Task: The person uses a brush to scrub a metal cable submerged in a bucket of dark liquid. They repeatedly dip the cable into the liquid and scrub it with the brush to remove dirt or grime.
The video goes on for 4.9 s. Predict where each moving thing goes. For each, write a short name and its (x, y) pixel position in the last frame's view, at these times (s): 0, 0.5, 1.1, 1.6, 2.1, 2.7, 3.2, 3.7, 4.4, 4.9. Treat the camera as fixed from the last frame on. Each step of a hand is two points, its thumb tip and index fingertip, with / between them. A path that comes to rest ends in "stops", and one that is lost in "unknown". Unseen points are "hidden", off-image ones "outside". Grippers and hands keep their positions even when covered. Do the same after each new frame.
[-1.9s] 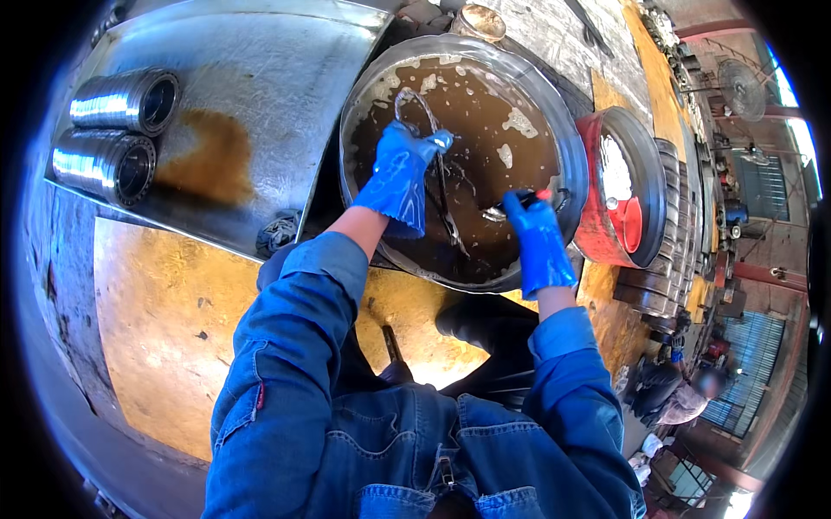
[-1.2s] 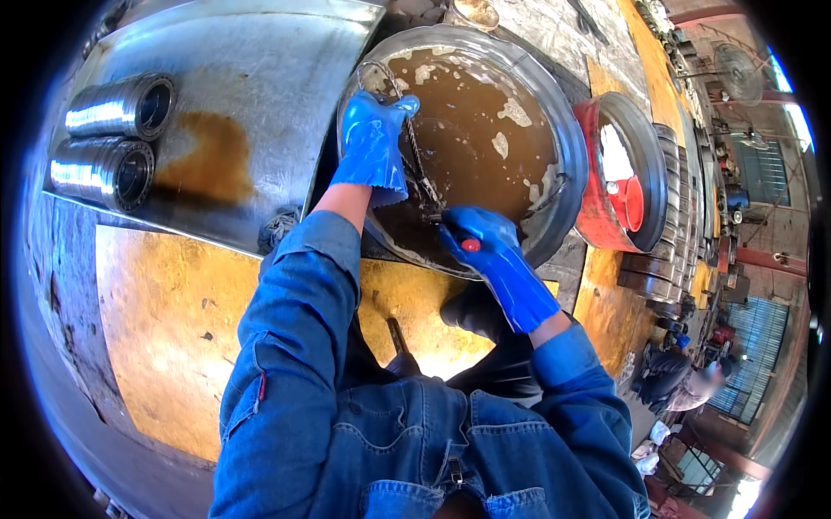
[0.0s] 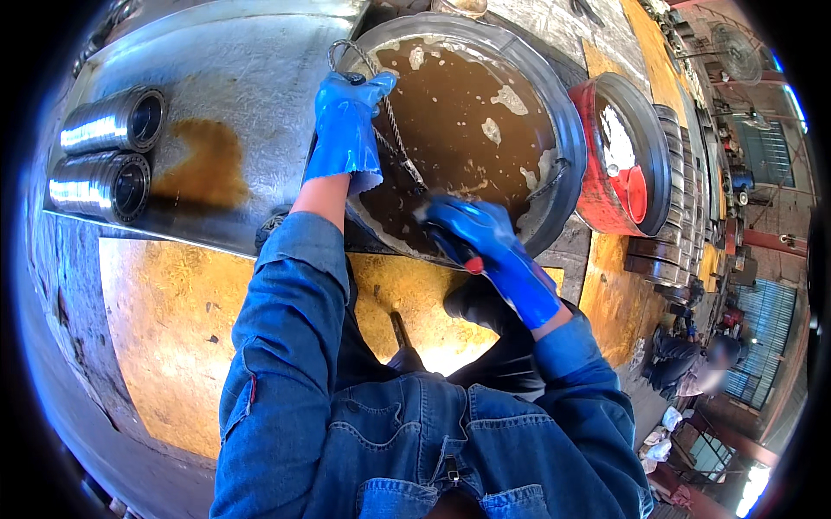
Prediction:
steel wire cable with looped ends: (412, 170) (413, 170) (387, 181) (389, 173) (377, 164) (376, 161) (358, 161) (359, 159) (334, 154) (321, 151)
brush with red-tipped black handle: (449, 240) (484, 208) (453, 190) (452, 183) (444, 165) (429, 182) (428, 189) (435, 199) (429, 181) (432, 200)
left hand: (402, 73)/(370, 77) (402, 75)/(377, 74) (374, 88)/(346, 76) (381, 81)/(373, 51) (366, 56)/(368, 19) (357, 45)/(361, 13) (324, 45)/(303, 22) (317, 48)/(292, 29) (272, 48)/(248, 38) (259, 53)/(237, 61)
right hand: (444, 228)/(432, 216) (475, 204)/(473, 201) (459, 183)/(448, 191) (462, 171)/(449, 182) (452, 152)/(438, 155) (424, 176)/(425, 190) (425, 175)/(425, 194) (427, 187)/(431, 210) (423, 167)/(423, 193) (421, 192)/(433, 203)

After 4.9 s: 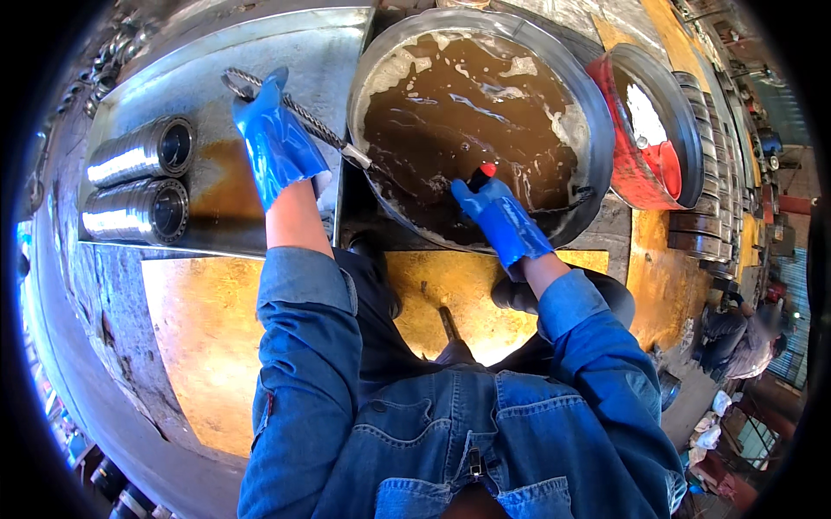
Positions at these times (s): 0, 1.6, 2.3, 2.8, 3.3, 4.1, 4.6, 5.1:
steel wire cable with looped ends: (357, 156) (425, 159) (435, 166) (430, 155) (403, 156) (414, 158) (410, 159) (402, 152)
brush with red-tipped black handle: (470, 192) (541, 164) (501, 206) (525, 181) (505, 181) (503, 165) (495, 163) (454, 143)
left hand: (282, 71)/(262, 82) (388, 126)/(394, 135) (386, 115)/(391, 116) (370, 97)/(373, 100) (325, 100)/(331, 99) (349, 101)/(360, 99) (364, 101)/(374, 102) (384, 104)/(388, 108)
right hand: (458, 185)/(471, 195) (535, 156)/(532, 155) (497, 210)/(496, 196) (520, 177)/(522, 176) (493, 183)/(492, 181) (490, 161)/(487, 159) (478, 152)/(470, 153) (443, 138)/(441, 136)

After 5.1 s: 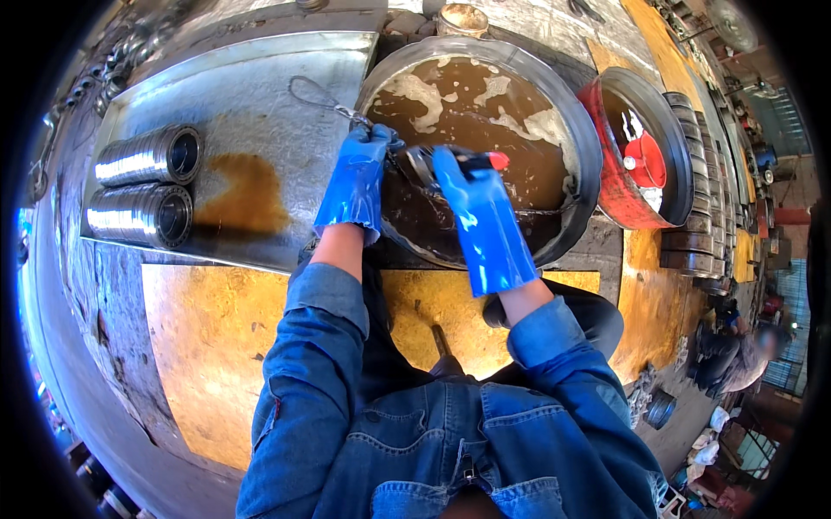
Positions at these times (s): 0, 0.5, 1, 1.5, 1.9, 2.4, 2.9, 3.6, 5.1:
steel wire cable with looped ends: (400, 171) (402, 165) (407, 168) (418, 182) (400, 172) (408, 152) (406, 148) (413, 149) (404, 141)
brush with red-tipped black handle: (449, 163) (443, 156) (452, 162) (503, 219) (488, 185) (456, 181) (460, 176) (461, 172) (422, 193)
left hand: (385, 125)/(388, 129) (388, 129)/(389, 131) (393, 128)/(397, 128) (394, 118)/(395, 128) (401, 127)/(403, 124) (421, 154)/(423, 146) (419, 149)/(421, 141) (435, 144)/(431, 137) (406, 126)/(416, 129)
right hand: (439, 159)/(437, 157) (430, 152)/(428, 149) (443, 155)/(443, 151) (493, 208)/(489, 213) (489, 170)/(480, 179) (444, 178)/(447, 189) (449, 171)/(452, 187) (460, 160)/(458, 177) (417, 179)/(407, 159)

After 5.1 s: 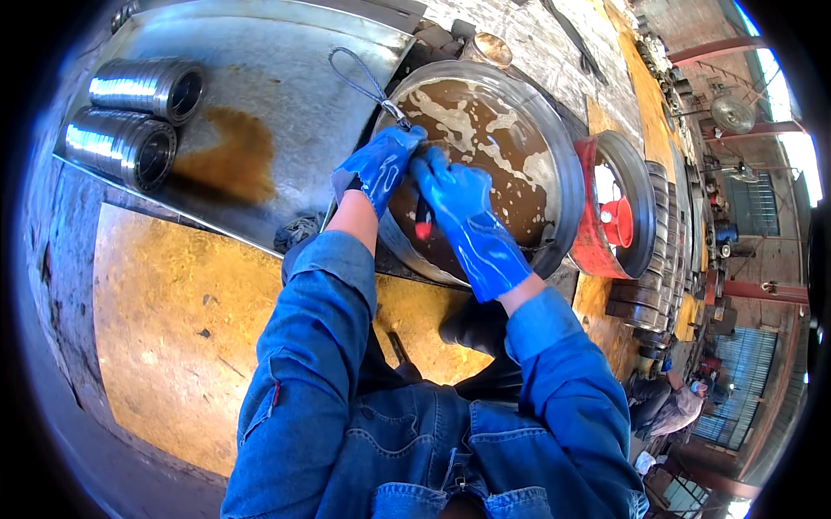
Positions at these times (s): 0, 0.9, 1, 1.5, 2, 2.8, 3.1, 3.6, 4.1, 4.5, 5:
steel wire cable with looped ends: (414, 145) (421, 166) (418, 146) (423, 177) (416, 170) (407, 179) (390, 178) (378, 184) (384, 188) (395, 180) (409, 185)
brush with red-tipped black handle: (425, 199) (432, 222) (427, 185) (500, 208) (468, 168) (454, 154) (457, 186) (431, 187) (431, 188) (429, 218) (444, 237)
left hand: (422, 132)/(427, 137) (420, 134)/(421, 146) (427, 132)/(429, 145) (426, 129)/(432, 136) (411, 117)/(418, 120) (408, 121)/(419, 129) (404, 150)/(400, 139) (385, 156)/(383, 142) (405, 158)/(400, 139) (390, 156)/(393, 135) (409, 134)/(409, 133)
right hand: (423, 185)/(419, 163) (434, 214)/(430, 196) (429, 184)/(428, 160) (491, 199)/(490, 195) (452, 155)/(452, 159) (450, 146)/(440, 153) (444, 182)/(439, 192) (423, 184)/(423, 192) (425, 176)/(420, 188) (424, 208)/(423, 193) (443, 236)/(437, 219)

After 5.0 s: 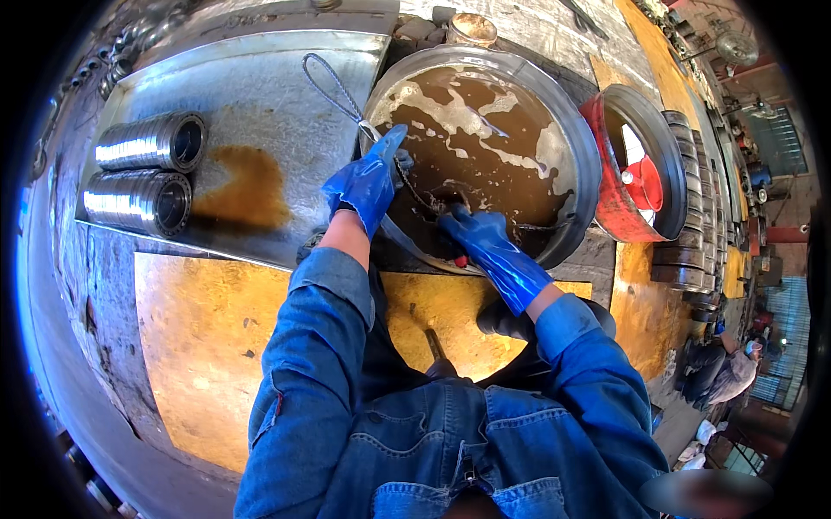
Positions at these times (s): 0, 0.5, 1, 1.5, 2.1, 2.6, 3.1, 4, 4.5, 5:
steel wire cable with looped ends: (409, 186) (412, 196) (432, 210) (429, 189) (428, 185) (419, 182) (429, 179) (416, 181) stops
brush with red-tipped black handle: (454, 230) (459, 232) (500, 222) (504, 206) (500, 208) (491, 208) (485, 238) (500, 216) (486, 185) (483, 171)
left hand: (395, 136)/(398, 134) (404, 186)/(414, 167) (437, 187)/(437, 189) (371, 127)/(383, 130) (369, 127)/(383, 123) (363, 130)/(373, 120) (370, 120)/(387, 118) (376, 103)/(396, 124) (386, 104)/(401, 132) (386, 107)/(400, 129)
right hand: (453, 229)/(445, 213) (454, 224)/(455, 216) (489, 216)/(493, 220) (495, 201)/(492, 206) (490, 199)/(488, 203) (479, 206)/(478, 202) (484, 236)/(474, 223) (493, 206)/(487, 208) (477, 175)/(474, 186) (471, 163)/(475, 175)

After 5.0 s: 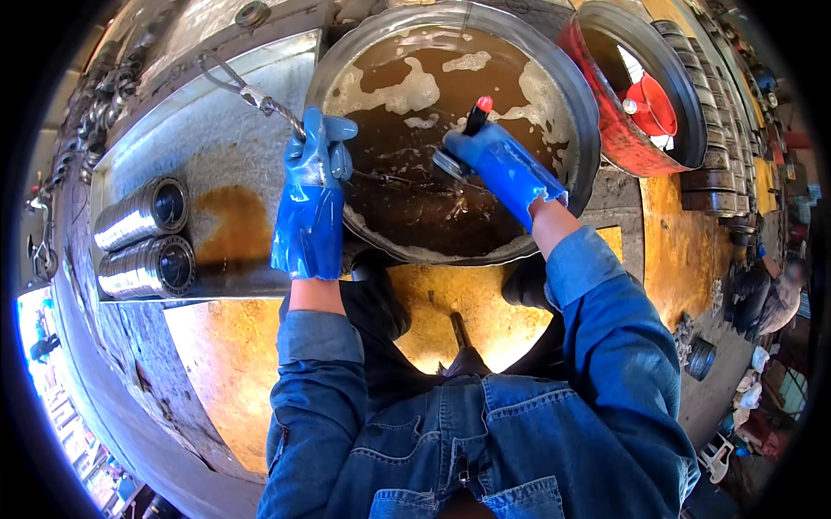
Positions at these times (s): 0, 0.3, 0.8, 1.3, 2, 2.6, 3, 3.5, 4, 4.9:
steel wire cable with looped ends: (377, 176) (379, 176) (356, 177) (363, 180) (402, 151) (408, 148) (402, 150) (408, 153) (403, 160) (427, 186)
brush with red-tipped black handle: (464, 140) (466, 154) (457, 151) (460, 158) (460, 228) (456, 233) (454, 222) (462, 220) (462, 214) (450, 225)
left hand: (319, 114)/(345, 129) (322, 110)/(345, 123) (267, 110)/(309, 122) (278, 113)/(315, 121) (341, 82)/(352, 67) (338, 80)/(347, 70) (330, 89)/(338, 77) (335, 91)/(344, 82) (340, 96)/(346, 94) (406, 188)/(410, 180)
right hand: (446, 136)/(456, 147) (446, 154)/(460, 158) (439, 153)/(455, 160) (447, 154)/(463, 161) (463, 225)/(446, 200) (459, 220)/(434, 199) (456, 212)/(445, 194) (466, 218)/(451, 198) (471, 222)/(459, 198) (459, 241)/(460, 228)

